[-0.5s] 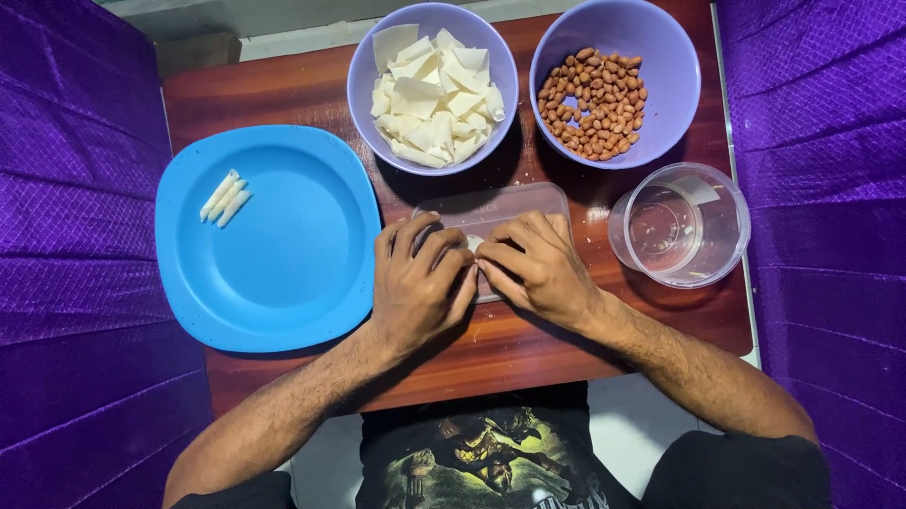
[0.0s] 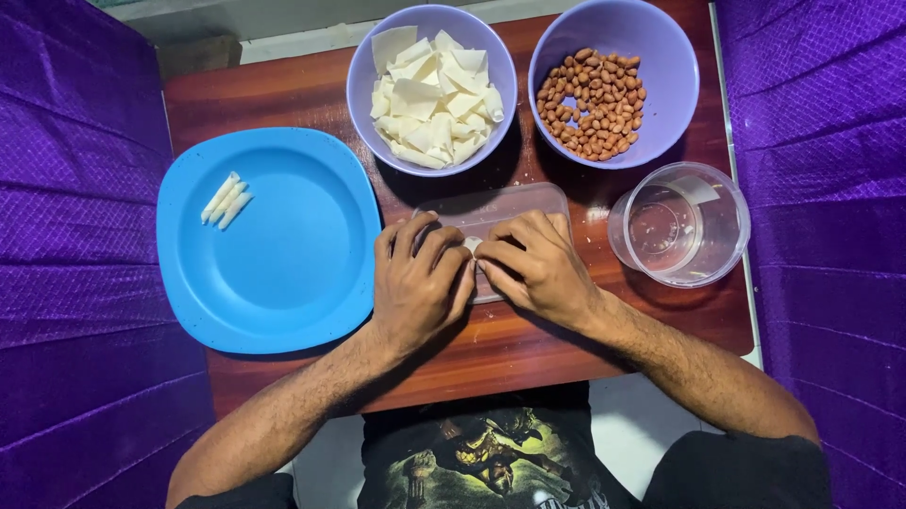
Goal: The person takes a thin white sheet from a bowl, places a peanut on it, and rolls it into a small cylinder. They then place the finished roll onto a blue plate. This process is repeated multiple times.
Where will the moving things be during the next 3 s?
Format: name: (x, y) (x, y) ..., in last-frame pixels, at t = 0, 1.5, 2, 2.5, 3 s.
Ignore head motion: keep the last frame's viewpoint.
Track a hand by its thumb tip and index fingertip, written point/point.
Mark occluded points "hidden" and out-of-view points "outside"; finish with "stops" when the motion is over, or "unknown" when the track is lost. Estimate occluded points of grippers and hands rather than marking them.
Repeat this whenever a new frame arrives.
right hand: (483, 260)/(478, 252) (485, 254)/(482, 248) (486, 253)/(482, 246) (486, 251)/(485, 245) (485, 250)/(495, 244)

